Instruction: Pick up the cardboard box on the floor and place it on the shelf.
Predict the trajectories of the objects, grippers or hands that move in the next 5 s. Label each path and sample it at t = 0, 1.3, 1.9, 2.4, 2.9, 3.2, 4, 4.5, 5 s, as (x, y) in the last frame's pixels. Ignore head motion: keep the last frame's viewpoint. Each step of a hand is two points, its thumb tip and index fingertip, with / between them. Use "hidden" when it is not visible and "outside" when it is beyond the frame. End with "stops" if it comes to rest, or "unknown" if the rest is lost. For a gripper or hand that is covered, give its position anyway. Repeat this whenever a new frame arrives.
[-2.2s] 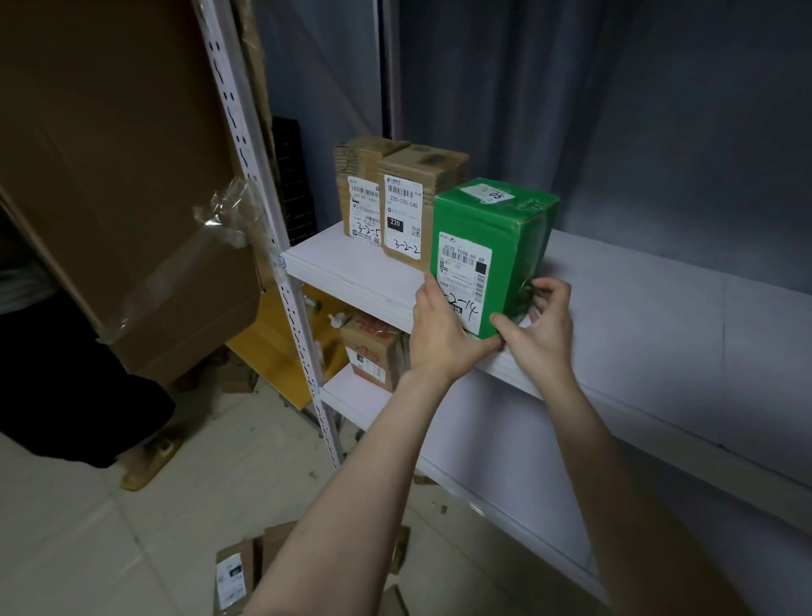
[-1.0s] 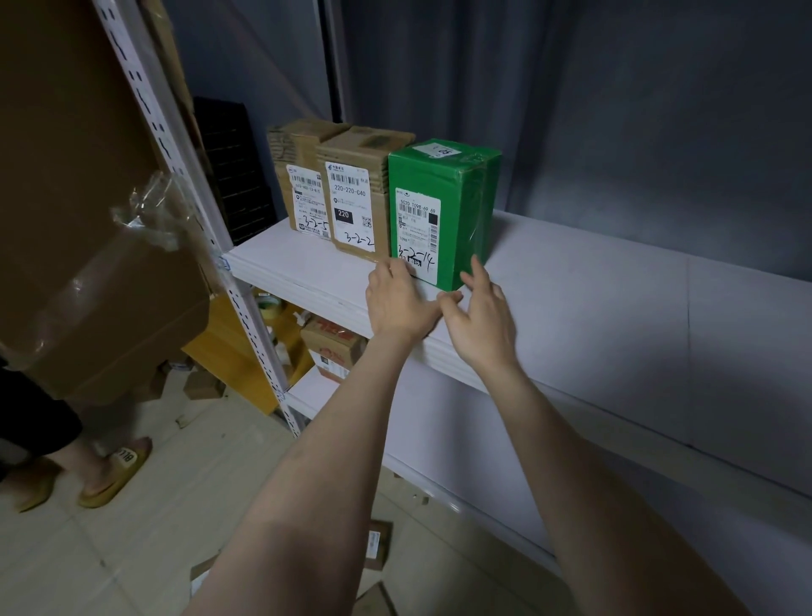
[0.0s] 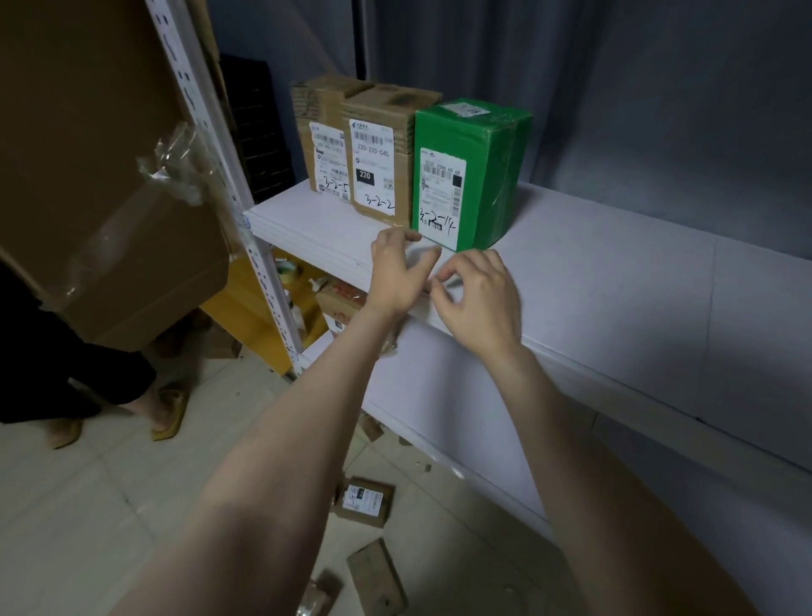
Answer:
left hand: (434, 249)/(420, 241) outside outside outside outside outside outside outside outside
right hand: (439, 278)/(445, 282) outside outside outside outside outside outside outside/(7, 534) outside/(79, 522)

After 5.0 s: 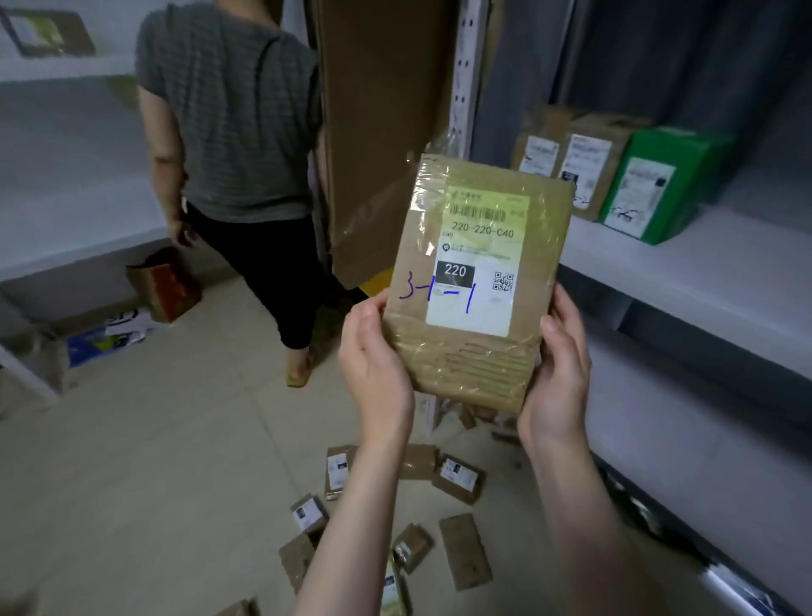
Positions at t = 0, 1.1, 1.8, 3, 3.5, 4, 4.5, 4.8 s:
left hand: (365, 312)/(396, 295) outside unknown

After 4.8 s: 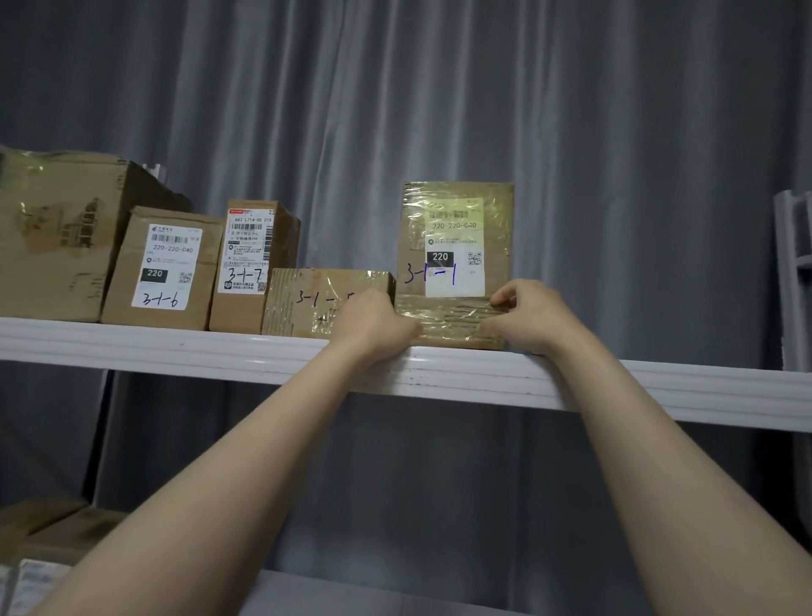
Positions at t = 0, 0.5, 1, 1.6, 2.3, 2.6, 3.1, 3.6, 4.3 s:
glossy taped cardboard box marked 3-1-1: (454, 262) (453, 262) (451, 263) (465, 264) (379, 290) hidden hidden hidden hidden
left hand: (406, 326)/(389, 337) (408, 321)/(388, 337) (406, 322)/(386, 337) (425, 317)/(401, 335) (169, 522)/(111, 563) outside unknown
right hand: (484, 323)/(497, 308) (476, 318)/(480, 302) (484, 318)/(478, 314) (499, 284)/(496, 313) (184, 474)/(195, 502) outside outside unknown

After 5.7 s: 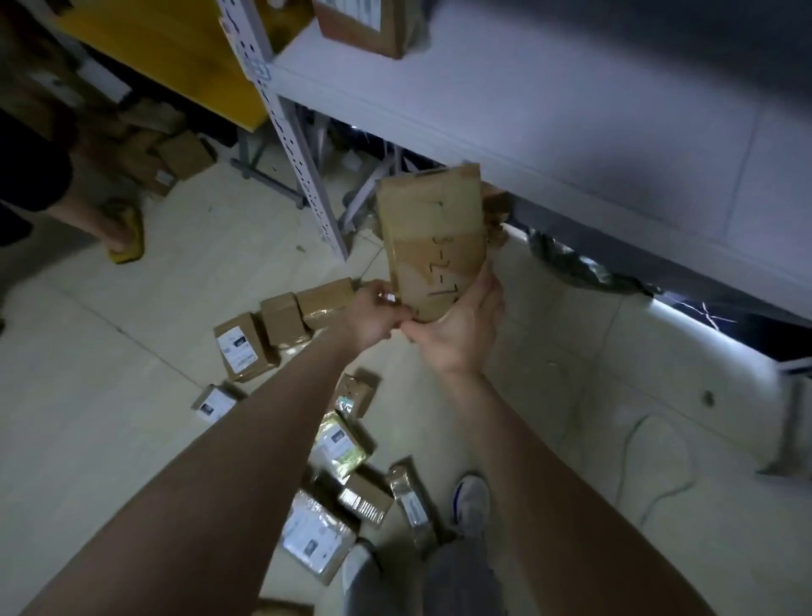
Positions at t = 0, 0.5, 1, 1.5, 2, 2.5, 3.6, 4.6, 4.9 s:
flat cardboard box marked 3-2-7: (433, 241) (308, 246) hidden hidden hidden hidden hidden outside outside
left hand: (412, 314)/(401, 302) (346, 431)/(320, 378) outside/(406, 454) unknown
right hand: (398, 313)/(492, 262) (441, 379)/(612, 299) unknown

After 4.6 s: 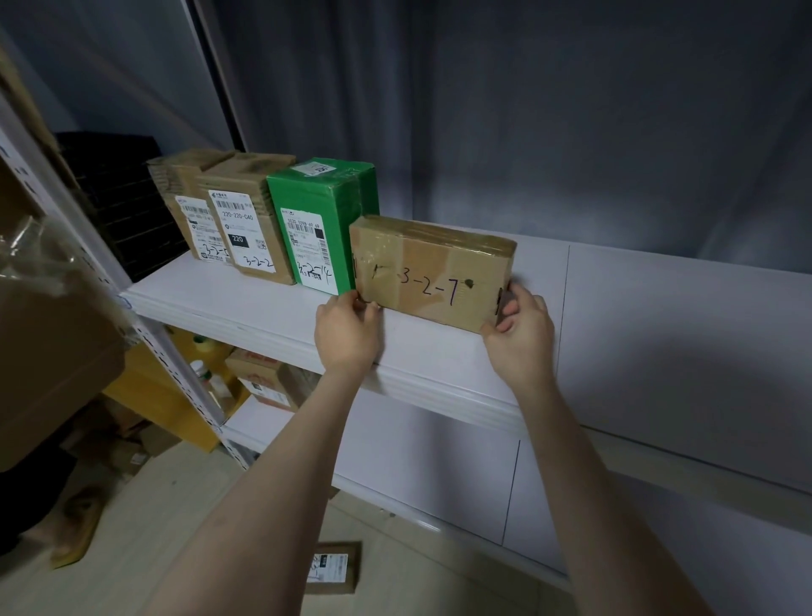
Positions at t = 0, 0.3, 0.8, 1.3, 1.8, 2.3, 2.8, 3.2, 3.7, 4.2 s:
left hand: (371, 299)/(364, 302) (368, 300)/(361, 292) (365, 298)/(361, 291) (360, 297)/(364, 308) (266, 361)/(257, 355) outside outside outside (206, 609)/(200, 596) outside/(215, 595)
right hand: (487, 323)/(495, 295) (489, 319)/(504, 285) (491, 312)/(500, 279) (517, 318)/(532, 288) (410, 349)/(403, 323) outside/(86, 600) outside outside/(227, 590) (265, 599)/(266, 567) (275, 611)/(263, 569)

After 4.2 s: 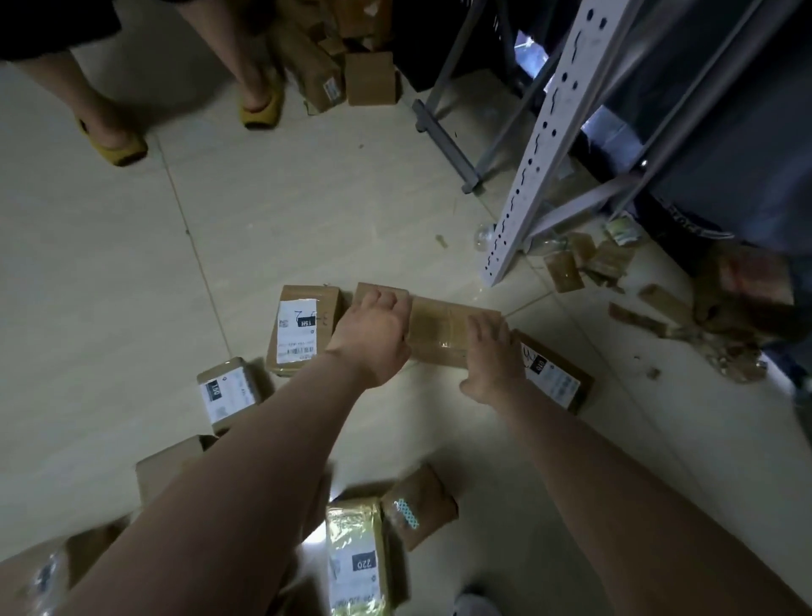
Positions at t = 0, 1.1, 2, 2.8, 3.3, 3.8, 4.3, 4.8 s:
cardboard box with white label marked 3-3-3: (444, 331) (515, 320) hidden hidden hidden hidden hidden hidden
left hand: (408, 337)/(407, 296) (511, 113)/(469, 278) unknown
right hand: (463, 383)/(469, 315) (591, 475)/(719, 289) unknown

